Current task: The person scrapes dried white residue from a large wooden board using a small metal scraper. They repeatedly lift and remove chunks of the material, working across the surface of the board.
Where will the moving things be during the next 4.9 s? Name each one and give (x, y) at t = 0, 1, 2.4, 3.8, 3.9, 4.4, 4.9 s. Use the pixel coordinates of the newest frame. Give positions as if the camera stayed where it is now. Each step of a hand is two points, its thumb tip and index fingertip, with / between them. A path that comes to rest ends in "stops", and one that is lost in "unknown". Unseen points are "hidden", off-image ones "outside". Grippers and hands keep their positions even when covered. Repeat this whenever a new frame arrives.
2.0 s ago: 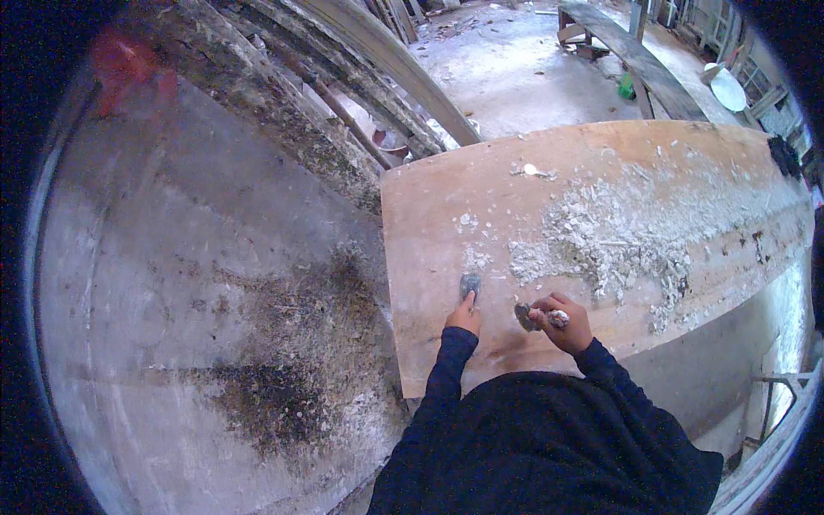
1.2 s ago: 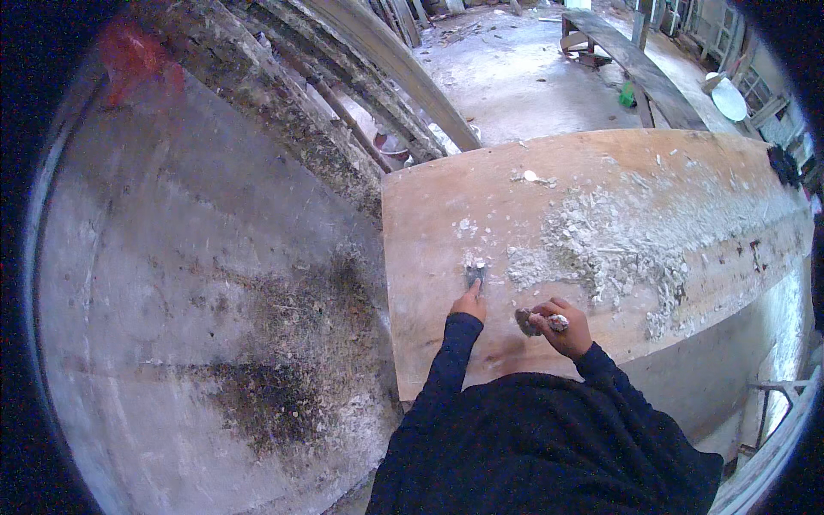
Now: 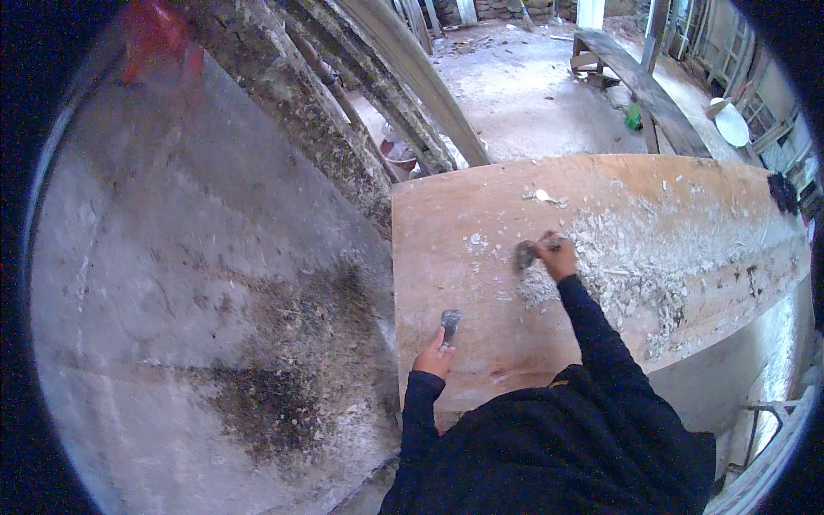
small metal scraper: (448, 327) (463, 317) (480, 281) (461, 324) (464, 318) (460, 252) (461, 253)
worn paintbrush: (534, 251) (577, 280) (573, 310) (514, 231) (549, 237) (594, 280) (520, 258)
left hand: (452, 351)/(438, 329) (471, 333)/(466, 314) (481, 292)/(477, 280) (466, 348)/(451, 327) (466, 342)/(453, 321) (467, 269)/(461, 256) (466, 272)/(461, 259)
right hand: (530, 245)/(537, 246) (588, 275)/(591, 276) (576, 307)/(582, 309) (516, 225)/(519, 224) (551, 233)/(554, 233) (604, 274)/(608, 280) (528, 254)/(533, 256)

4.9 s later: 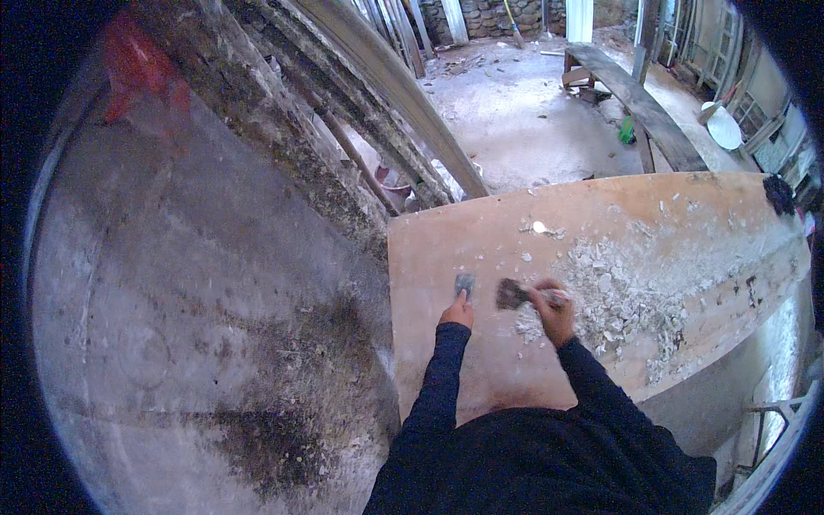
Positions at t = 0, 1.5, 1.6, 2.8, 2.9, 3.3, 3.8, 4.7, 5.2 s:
small metal scraper: (463, 287) (500, 289) (500, 296) (479, 269) (483, 286) (500, 265) (501, 290) (442, 327) (443, 335)
worn paintbrush: (523, 295) (582, 310) (585, 310) (566, 305) (570, 307) (565, 308) (576, 313) (466, 276) (582, 254)
left hand: (469, 306)/(463, 293) (503, 301)/(499, 289) (503, 309)/(499, 297) (482, 284)/(478, 273) (486, 299)/(482, 288) (502, 279)/(497, 269) (505, 307)/(500, 295) (448, 347)/(435, 328) (449, 357)/(432, 339)
right hand: (531, 292)/(535, 293) (590, 305)/(595, 310) (592, 308)/(597, 313) (574, 301)/(579, 305) (578, 302)/(582, 307) (573, 305)/(579, 309) (584, 310)/(590, 315) (466, 275)/(472, 274) (589, 245)/(591, 248)

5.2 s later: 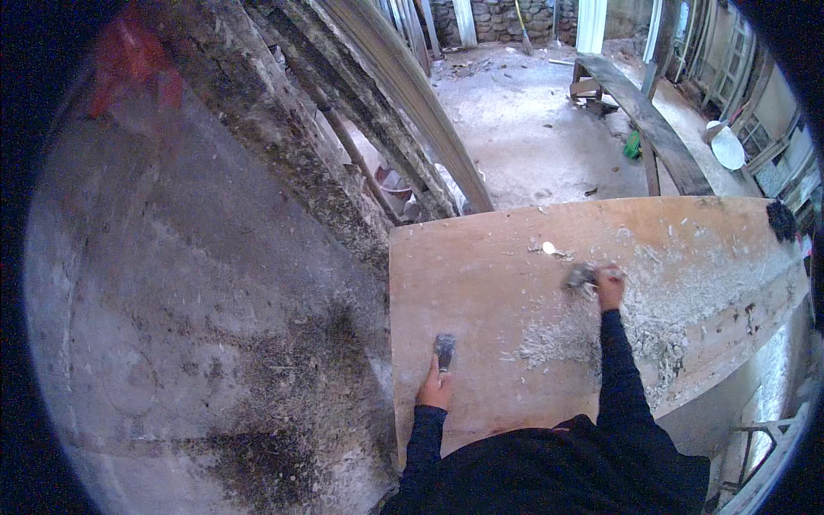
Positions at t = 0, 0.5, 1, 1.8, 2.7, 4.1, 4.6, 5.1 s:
small metal scraper: (443, 353) (449, 350) (449, 343) (425, 256) (410, 238) (450, 236) (440, 339) (441, 346)
worn paintbrush: (590, 276) (422, 278) (523, 241) (594, 302) (552, 308) (549, 311) (419, 227) (557, 240)
left hand: (449, 376)/(432, 356) (451, 373)/(442, 354) (450, 364)/(441, 348) (429, 267)/(421, 260) (414, 247)/(410, 240) (452, 248)/(447, 239) (436, 363)/(431, 347) (441, 368)/(434, 351)
right hand: (597, 268)/(600, 270) (424, 273)/(429, 270) (530, 233)/(536, 230) (606, 300)/(608, 306) (562, 307)/(567, 311) (559, 310)/(563, 312) (420, 223)/(427, 221) (565, 230)/(568, 235)

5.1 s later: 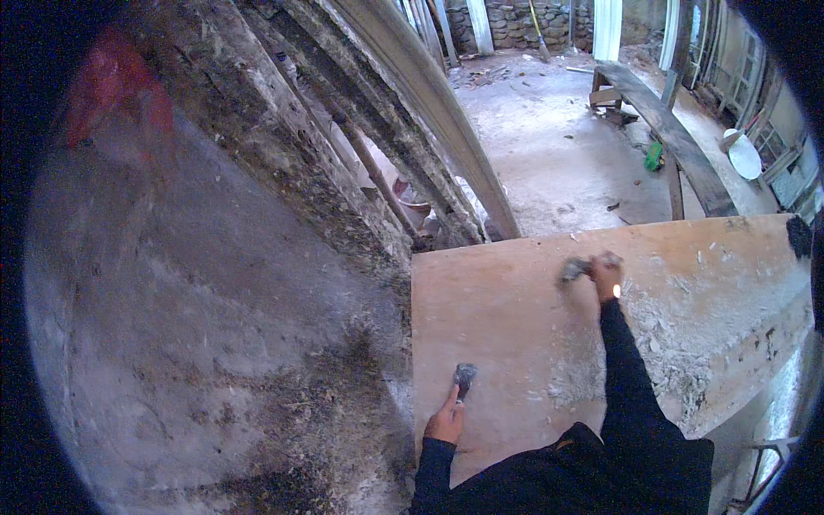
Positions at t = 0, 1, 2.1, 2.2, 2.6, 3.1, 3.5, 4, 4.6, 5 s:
small metal scraper: (462, 382) (466, 380) (459, 279) (436, 303) (421, 376) (443, 387) (449, 407) (443, 409) (502, 433) (524, 439)
worn paintbrush: (583, 267) (534, 236) (543, 341) (501, 342) (504, 286) (614, 325) (459, 328) (622, 361) (631, 390) (570, 419)
left hand: (462, 406)/(455, 388) (467, 401)/(460, 386) (463, 291)/(453, 281) (442, 321)/(434, 307) (424, 402)/(416, 387) (445, 409)/(439, 390) (450, 428)/(433, 413) (444, 434)/(436, 423) (496, 455)/(491, 430) (516, 460)/(518, 439)
right hand: (591, 257)/(594, 261) (537, 226)/(544, 231) (544, 339)/(553, 341) (503, 341)/(511, 340) (509, 274)/(512, 276) (623, 321)/(625, 323) (457, 321)/(465, 318) (632, 357)/(633, 362) (635, 384)/(638, 388) (575, 420)/(579, 420)

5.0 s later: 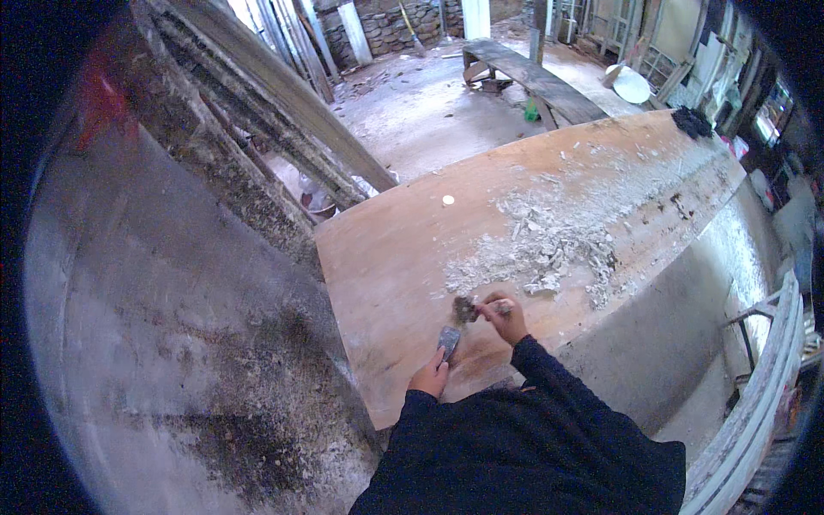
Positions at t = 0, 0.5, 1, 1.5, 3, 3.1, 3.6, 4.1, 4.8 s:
small metal scraper: (447, 344) (456, 323) (460, 314) (459, 310) (452, 286) (453, 296) (454, 322) (446, 308) (442, 306)
worn paintbrush: (476, 309) (547, 276) (519, 305) (522, 309) (500, 292) (501, 296) (495, 300) stops
left hand: (447, 364)/(442, 347) (460, 344)/(452, 327) (473, 337)/(459, 324) (468, 326)/(456, 313) (458, 297)/(450, 286) (457, 308)/(450, 297) (460, 338)/(453, 325) (454, 323)/(445, 310) (453, 319)/(442, 308)
right hand: (481, 308)/(485, 307) (551, 277)/(557, 278) (524, 306)/(529, 305) (527, 313)/(532, 309) (506, 294)/(510, 290) (507, 297)/(512, 293) (501, 302)/(506, 298) stops

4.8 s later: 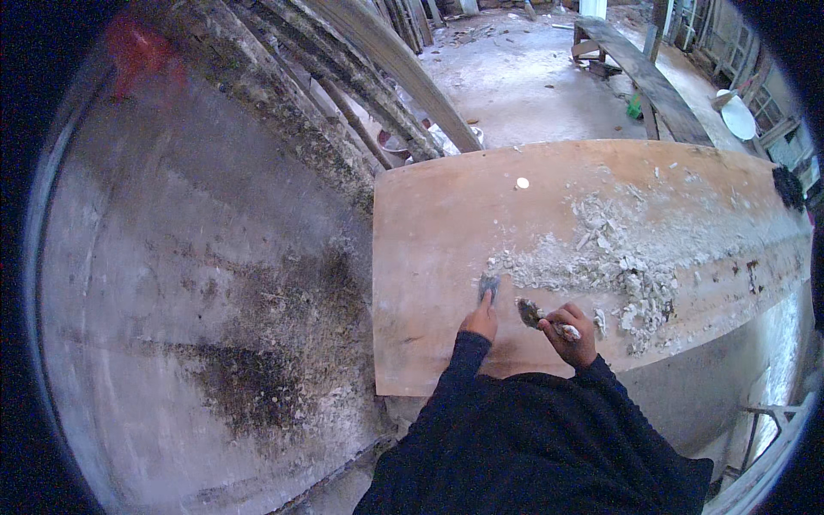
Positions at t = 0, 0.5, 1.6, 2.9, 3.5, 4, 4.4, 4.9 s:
small metal scraper: (487, 292) (491, 271) (445, 320) (476, 308) (475, 316) (479, 322) (481, 319) (484, 312)
worn paintbrush: (541, 319) (536, 316) (481, 289) (552, 298) (555, 304) (544, 309) (536, 314) (543, 316)
left hand: (493, 310)/(487, 294) (496, 286)/(492, 270) (446, 338)/(433, 314) (478, 332)/(476, 313) (479, 334)/(475, 316) (480, 342)/(478, 325) (485, 341)/(480, 324) (492, 340)/(483, 314)
right hand: (542, 324)/(550, 321) (540, 319)/(548, 316) (485, 284)/(491, 285) (560, 293)/(566, 297) (561, 299)/(566, 303) (550, 306)/(557, 308) (542, 312)/(549, 312) (536, 311)/(539, 306)

